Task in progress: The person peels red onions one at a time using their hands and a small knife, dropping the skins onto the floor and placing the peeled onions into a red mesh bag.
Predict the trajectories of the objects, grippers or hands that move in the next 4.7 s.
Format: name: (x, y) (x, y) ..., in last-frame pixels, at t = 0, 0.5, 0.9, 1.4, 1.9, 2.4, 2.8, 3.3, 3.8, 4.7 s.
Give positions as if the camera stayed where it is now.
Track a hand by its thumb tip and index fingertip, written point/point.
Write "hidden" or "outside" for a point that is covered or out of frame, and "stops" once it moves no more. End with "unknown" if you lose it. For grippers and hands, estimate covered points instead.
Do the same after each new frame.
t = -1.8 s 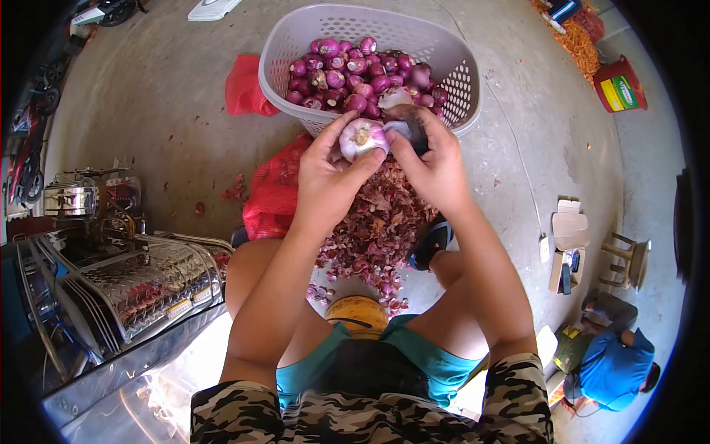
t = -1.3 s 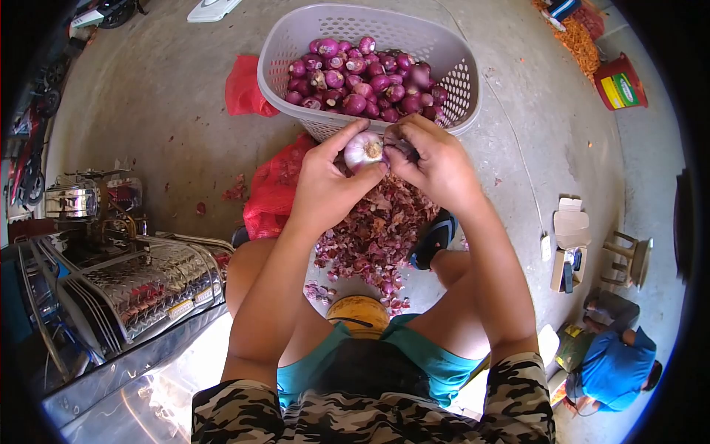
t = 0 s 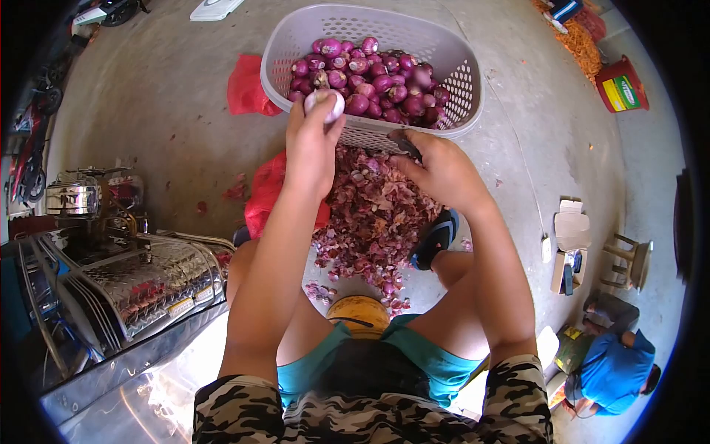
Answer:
small knife with blue handle: (408, 147) (406, 149) (398, 159) (405, 161) (402, 163) (405, 156) (398, 158) (438, 128) (432, 132) (414, 110)
pale purple-white onion: (324, 105) (389, 45) stops
red onion: hidden hidden hidden hidden hidden hidden (248, 225) (380, 122) (396, 134) (396, 116)
red mesh bag: (272, 194) (272, 194) (293, 188) (294, 185) (296, 181) (296, 182) (283, 187) stops
left hand: (326, 96)/(323, 89) (268, 146)/(277, 127) (287, 210)/(289, 205) (293, 194)/(294, 181) (305, 187)/(307, 173) (298, 203)/(298, 188) (255, 226)/(254, 214) (361, 144)/(383, 89) (395, 153)/(403, 104) (407, 137)/(392, 90)
right hand: (397, 160)/(403, 140) (407, 166)/(410, 145) (407, 169)/(411, 154) (411, 171)/(417, 157) (408, 175)/(415, 161) (413, 171)/(418, 160) (410, 171)/(413, 163) (404, 153)/(404, 127) (406, 146)/(423, 138) (414, 118)/(411, 137)

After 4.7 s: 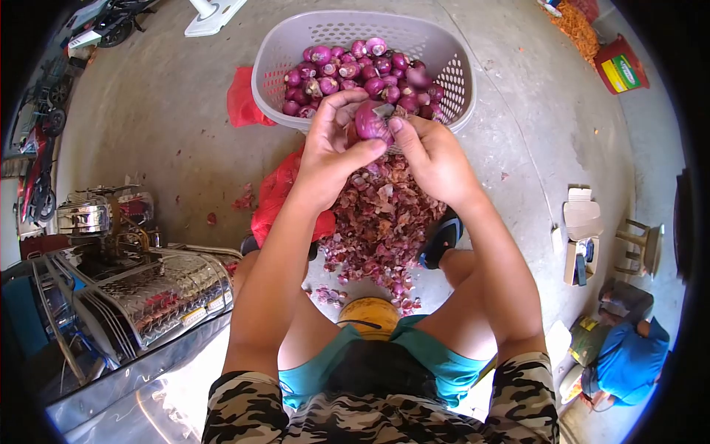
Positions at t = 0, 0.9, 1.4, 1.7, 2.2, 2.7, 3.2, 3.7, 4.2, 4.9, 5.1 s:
small knife with blue handle: (393, 114) (417, 123) (431, 115) (417, 129) (396, 122) (398, 150) (403, 150) (410, 117) (398, 129) (411, 121) (405, 129)
red onion: (374, 122) (380, 124) (368, 122) (379, 130) (372, 132) (369, 126) (336, 107) (356, 116) (366, 124) stops
left hand: (384, 143)/(367, 96) (375, 131)/(376, 105) (351, 123)/(366, 102) (367, 135)/(380, 108) (373, 154)/(369, 102) (383, 157)/(358, 95) (318, 112)/(317, 82) (372, 141)/(349, 90) (384, 152)/(364, 100) (386, 154)/(362, 98) (389, 158)/(365, 101)
right hand: (390, 123)/(394, 140) (389, 144)/(415, 112) (414, 122)/(406, 111) (395, 144)/(395, 127) (385, 136)/(387, 144) (392, 121)/(382, 152) (399, 142)/(398, 139) (401, 127)/(411, 110) (388, 138)/(392, 143) (397, 127)/(403, 123) (386, 135)/(393, 135)

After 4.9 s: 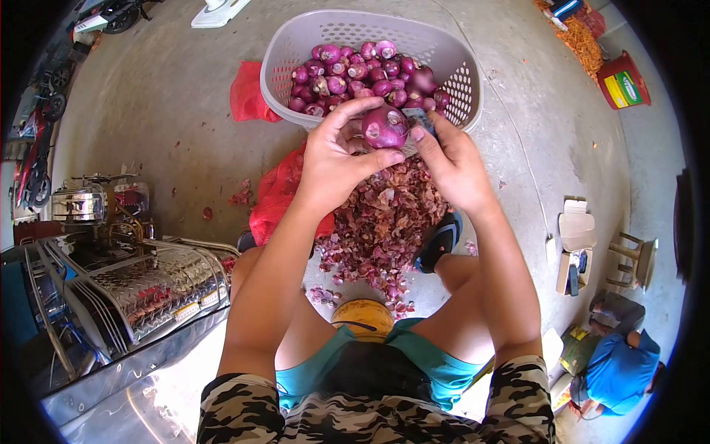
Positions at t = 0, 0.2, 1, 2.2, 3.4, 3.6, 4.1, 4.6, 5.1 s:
small knife with blue handle: (425, 125) (419, 133) (426, 121) (439, 125) (436, 125) (435, 126) (444, 127) (444, 130) (419, 155)
red onion: (385, 128) (384, 130) (392, 142) (392, 150) (396, 146) (392, 141) (368, 119) (386, 134) (366, 117)
left hand: (401, 157)/(380, 99) (403, 161)/(383, 102) (405, 170)/(396, 118) (397, 175)/(399, 121) (397, 173)/(400, 118) (397, 168)/(396, 112) (368, 130)/(360, 89) (381, 140)/(379, 106) (358, 111)/(355, 104)
right hand: (412, 131)/(416, 127) (401, 138)/(406, 139) (413, 126)/(410, 121) (421, 132)/(425, 121) (418, 128)/(423, 124) (419, 133)/(425, 129) (418, 135)/(419, 126) (412, 135)/(411, 118) (410, 164)/(415, 152)

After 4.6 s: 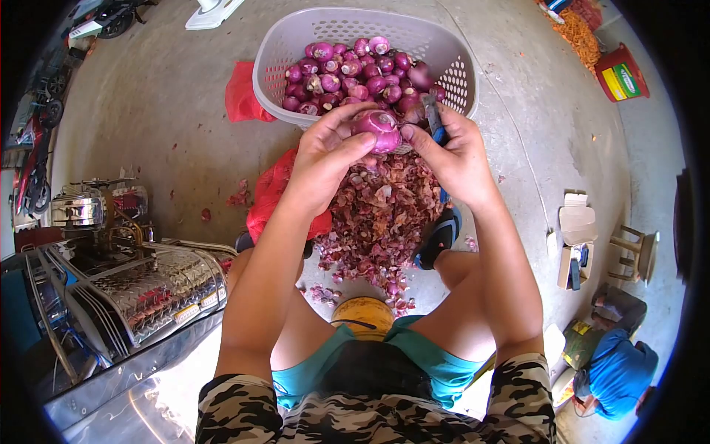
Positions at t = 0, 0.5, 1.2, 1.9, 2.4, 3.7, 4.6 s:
small knife with blue handle: (436, 124) (412, 151) (408, 162) (408, 163) (406, 154) (401, 143) (400, 120)
red onion: (376, 131) (357, 114) hidden hidden hidden hidden hidden
red onion: hidden hidden hidden hidden hidden (273, 226) (380, 147)
red mesh bag: (274, 196) (274, 196) (274, 196) (293, 193) (291, 191) (289, 193) (277, 188)
left hand: (371, 137)/(369, 102) (347, 109)/(346, 101) (315, 73)/(334, 84) (290, 220)/(289, 217) (293, 213)/(291, 208) (277, 222)/(281, 224) (362, 112)/(391, 109)
right hand: (404, 131)/(402, 114) (403, 161)/(407, 148) (409, 178)/(417, 166) (409, 179)/(416, 165) (394, 164)/(413, 153) (412, 157)/(410, 146) (389, 137)/(399, 139)

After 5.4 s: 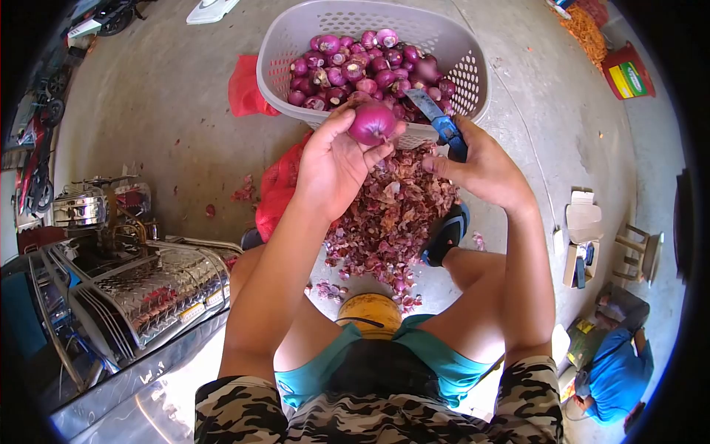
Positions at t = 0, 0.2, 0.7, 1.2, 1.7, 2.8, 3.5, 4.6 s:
small knife with blue handle: (443, 125) (440, 123) (432, 123) (412, 130) (386, 153) (386, 162) (383, 160) (417, 126)
red onion: (373, 122) (384, 124) (388, 128) (366, 122) (359, 129) (366, 136) (366, 131) (376, 155)
left hand: (346, 107)/(367, 93) (391, 131)/(364, 82) (358, 114)/(387, 98) (373, 130)/(359, 106) (370, 138)/(351, 117) (378, 151)/(357, 117) (377, 144)/(355, 114) (389, 168)/(376, 133)
right hand: (428, 157)/(441, 140) (424, 149)/(435, 128) (411, 154)/(418, 135) (408, 159)/(424, 146) (385, 178)/(400, 162) (385, 186)/(398, 175) (384, 180)/(396, 169) (415, 149)/(427, 124)

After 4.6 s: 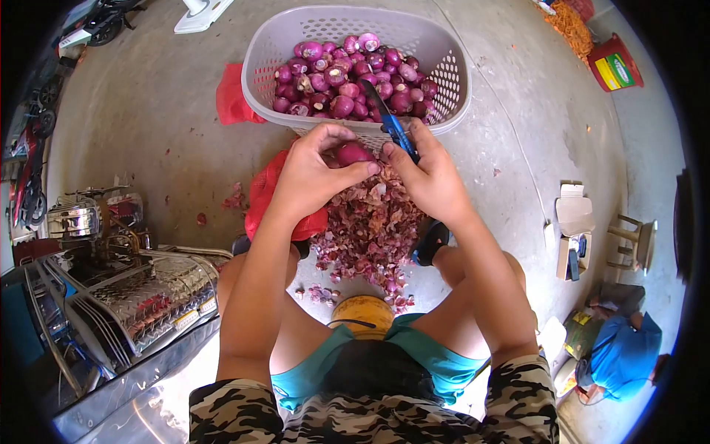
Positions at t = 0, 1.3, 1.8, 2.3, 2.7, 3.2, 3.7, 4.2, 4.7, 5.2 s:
small knife with blue handle: (393, 127) (365, 147) (373, 165) (377, 137) (387, 144) (367, 165) (343, 179) (349, 181) (356, 168) (369, 134)
red onion: (354, 157) (326, 124) (356, 142) (316, 134) (306, 73) hidden hidden hidden hidden hidden
red mesh bag: (275, 200) (275, 200) (275, 200) (275, 200) (275, 200) (275, 200) (285, 187) (280, 169) (279, 188) (295, 194)
left hand: (367, 168)/(353, 135) (322, 123)/(321, 106) (358, 156)/(345, 117) (304, 125)/(313, 118) (267, 77)/(290, 74) (274, 219)/(276, 224) (303, 187)/(300, 178) (300, 154)/(293, 145) (274, 227)/(270, 217) (279, 90)/(303, 94)
right hand: (391, 149)/(403, 124) (367, 166)/(379, 156) (363, 160)/(375, 155) (376, 150)/(391, 140) (387, 156)/(402, 152) (363, 180)/(381, 166) (348, 194)/(360, 178) (357, 197)/(367, 181) (364, 184)/(376, 173) (351, 163)/(371, 149)

